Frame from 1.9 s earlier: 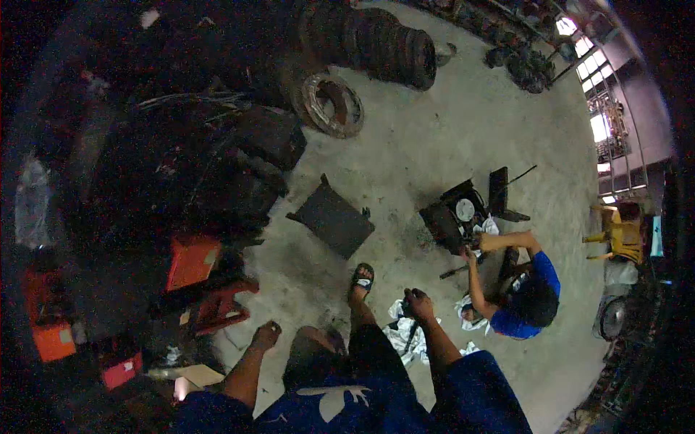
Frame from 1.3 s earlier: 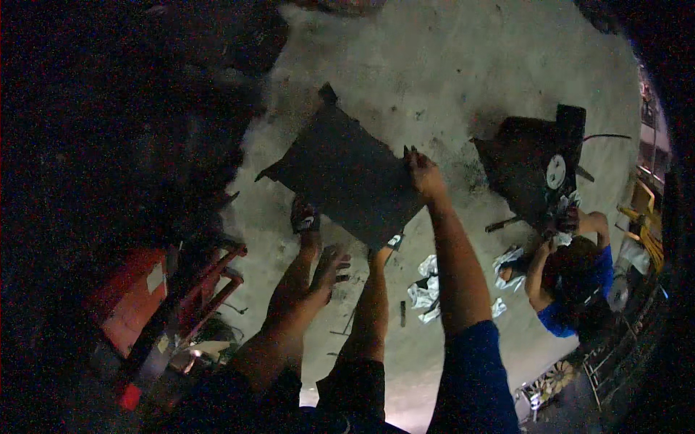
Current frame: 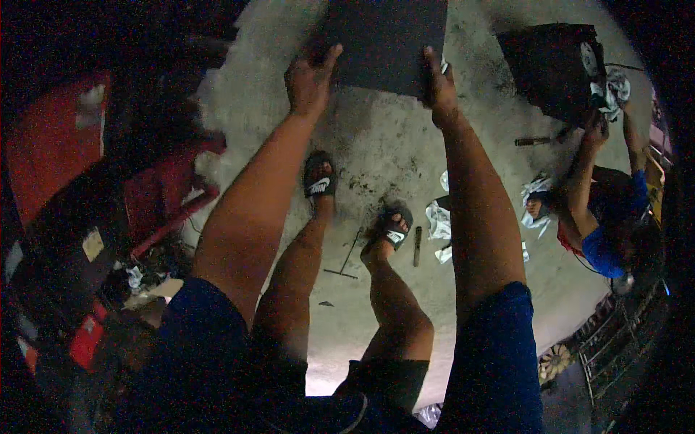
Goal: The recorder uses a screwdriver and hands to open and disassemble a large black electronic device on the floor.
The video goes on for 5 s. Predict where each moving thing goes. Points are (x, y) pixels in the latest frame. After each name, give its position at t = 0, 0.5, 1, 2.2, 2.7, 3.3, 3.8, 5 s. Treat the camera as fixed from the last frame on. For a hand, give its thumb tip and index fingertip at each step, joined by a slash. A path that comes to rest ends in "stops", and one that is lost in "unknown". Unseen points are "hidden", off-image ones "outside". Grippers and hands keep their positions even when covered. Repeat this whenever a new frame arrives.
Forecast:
large black metal box: (382, 38) (397, 110) (398, 184) (386, 220) (381, 236) (390, 221) stops
T-handle socket wrench: (350, 253) (350, 253) (350, 253) (350, 253) (350, 253) (359, 228) (362, 245) (420, 309)
black-handled wire brush: hidden (469, 221) (469, 221) (469, 221) (469, 221) (469, 221) (469, 221) (431, 205)
small crumpled white rag: (445, 68) (437, 150) (431, 231) (426, 258) (389, 254) (389, 249) (444, 277) (412, 223)
left hand: (348, 50)/(327, 49) (346, 148)/(331, 152) (346, 226)/(338, 222) (342, 260)/(330, 252) (321, 271)/(318, 269) (354, 238)/(347, 229) (356, 256)/(356, 247) (396, 277)/(408, 268)
right hand: (429, 50)/(431, 59) (428, 145)/(436, 140) (412, 237)/(435, 218) (413, 257)/(423, 246) (382, 254)/(395, 245) (382, 254)/(402, 243) (441, 275)/(450, 272) (417, 221)/(426, 214)

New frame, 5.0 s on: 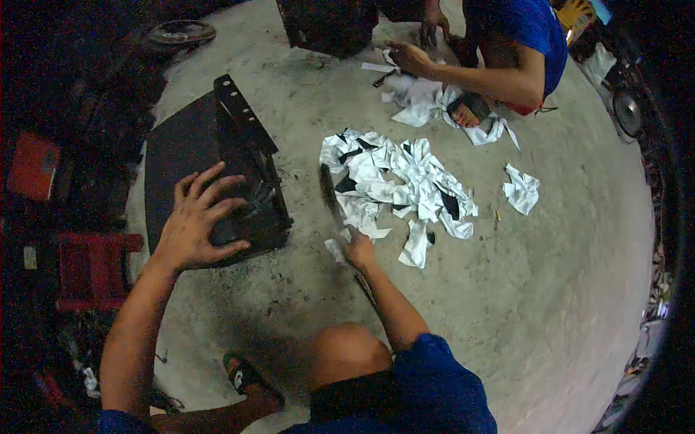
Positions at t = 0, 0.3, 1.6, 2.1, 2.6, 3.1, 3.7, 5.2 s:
large black metal box: (212, 174) (212, 174) (212, 174) (212, 174) (212, 174) (212, 174) (223, 184) (202, 185)
T-handle socket wrench: (371, 302) (371, 302) (371, 302) (371, 302) (371, 302) (371, 302) (371, 302) (353, 315)
black-handled wire brush: (333, 203) (410, 211) (367, 179) (485, 210) (479, 192) (449, 201) (373, 238) (373, 238)
small crumpled white rag: (339, 247) (410, 247) (378, 206) hidden hidden hidden hidden hidden
bunch of white rags: (400, 184) (405, 187) (447, 206) (447, 215) (448, 213) (452, 208) stops
right hand: (340, 238)/(351, 227) (413, 236)/(419, 238) (373, 202)/(382, 201) (451, 241)/(454, 236) (451, 216)/(451, 217) (440, 230)/(438, 232) (398, 290)/(404, 282) (404, 302)/(398, 292)

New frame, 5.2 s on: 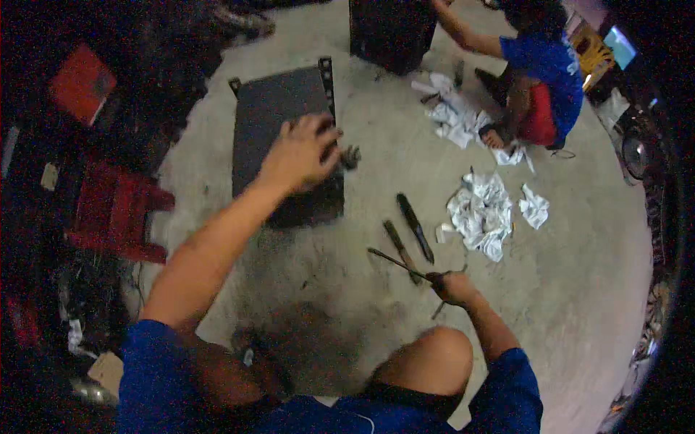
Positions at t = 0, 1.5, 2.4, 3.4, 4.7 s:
T-handle socket wrench: (413, 271) (376, 274) (372, 242) (381, 253) (367, 245)
left hand: (338, 151)/(338, 129) (346, 248)/(350, 236) (354, 201)/(362, 207) (367, 223)/(373, 223) (366, 234)/(380, 238)
right hand: (435, 286)/(430, 277) (396, 320)/(394, 309) (406, 312)/(391, 295) (413, 334)/(413, 321) (403, 295)/(411, 280)

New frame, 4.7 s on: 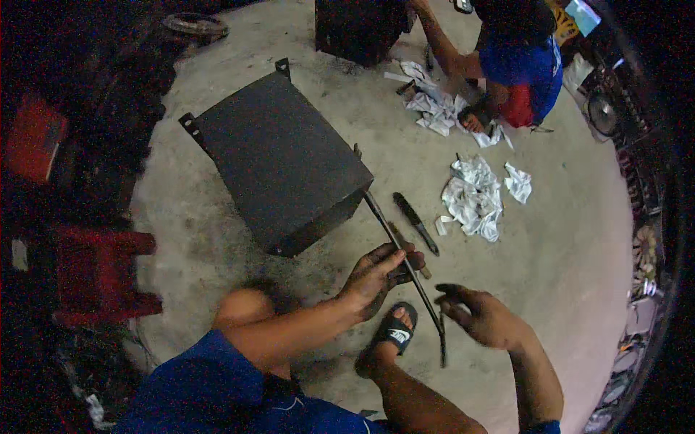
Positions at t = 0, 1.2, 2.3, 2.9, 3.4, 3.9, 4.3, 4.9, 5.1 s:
T-handle socket wrench: (407, 263) (422, 259) (409, 296) (345, 293) (326, 278) (339, 283) (351, 293) (386, 258) (393, 258)
left hand: (400, 249)/(410, 249) (417, 245)/(423, 246) (418, 265)/(423, 264) (353, 296)/(348, 290) (335, 282)/(331, 281) (344, 281)/(341, 282) (352, 290)/(344, 281) (387, 246)/(387, 248) (393, 245)/(395, 249)
right hand: (449, 304)/(449, 285) (429, 288)/(424, 284) (402, 210)/(399, 214) (388, 266)/(386, 264) (374, 279)/(375, 270) (401, 285)/(403, 282) (408, 292)/(414, 284) (390, 235)/(393, 228) (379, 240)/(380, 236)

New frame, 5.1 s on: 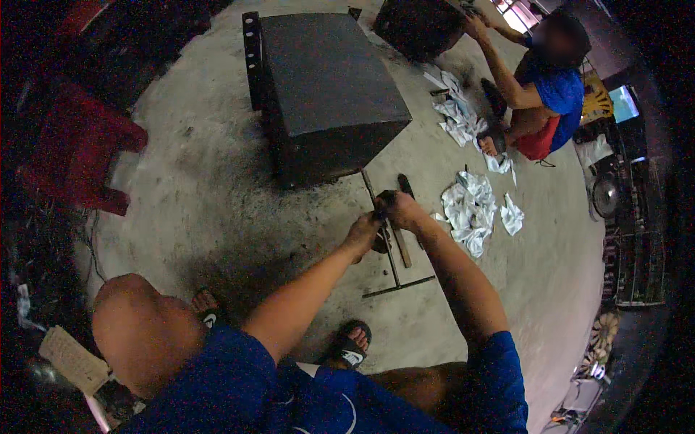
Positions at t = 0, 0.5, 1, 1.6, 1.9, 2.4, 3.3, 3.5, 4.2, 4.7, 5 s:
T-handle socket wrench: (382, 230) (385, 227) (385, 229) (381, 230) (373, 227) (379, 230) (383, 230) (375, 230) (378, 229) (375, 236) (365, 237)
left hand: (386, 217)/(385, 224) (383, 219)/(383, 215) (386, 220)/(385, 215) (382, 222)/(380, 222) (375, 223)/(372, 222) (390, 232)/(382, 234) (386, 232)/(388, 235) (382, 233)/(382, 236) (384, 229)/(381, 231) (381, 224)/(388, 232) (374, 236)/(376, 242)
right hand: (375, 206)/(376, 205) (368, 201)/(368, 201) (367, 202)/(366, 203) (363, 203)/(370, 202) (358, 199)/(357, 200) (364, 209)/(380, 207) (371, 210)/(375, 212) (367, 213)/(370, 214) (367, 207)/(375, 208) (362, 171)/(358, 176) (365, 173)/(359, 176)

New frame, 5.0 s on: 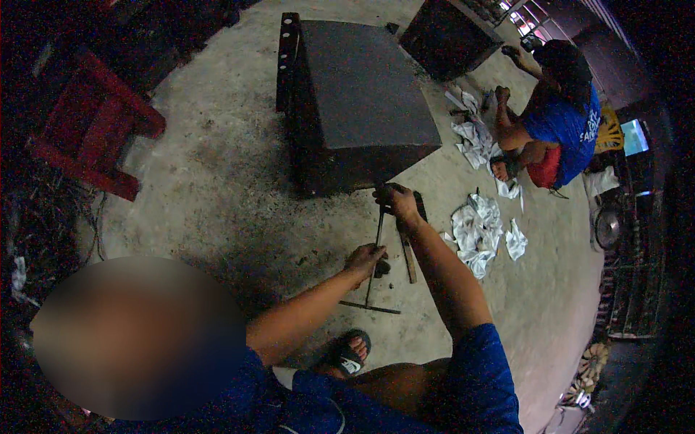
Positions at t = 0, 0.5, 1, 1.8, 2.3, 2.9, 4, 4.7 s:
T-handle socket wrench: (376, 250) (359, 255) (342, 255) (335, 259) (329, 253) (325, 255) stops
left hand: (385, 249)/(385, 255) (371, 253)/(369, 259) (350, 255)/(344, 256) (335, 251)/(338, 252) (329, 243)/(332, 244) (323, 240)/(324, 242) (328, 250)/(329, 255) (323, 253)/(328, 253)
right hand: (384, 187)/(378, 188) (403, 201)/(393, 201) (401, 282)/(400, 282) (326, 231)/(324, 229) (318, 225)/(313, 225) (309, 222)/(318, 224) (312, 236)/(317, 233) (316, 209)/(315, 207)

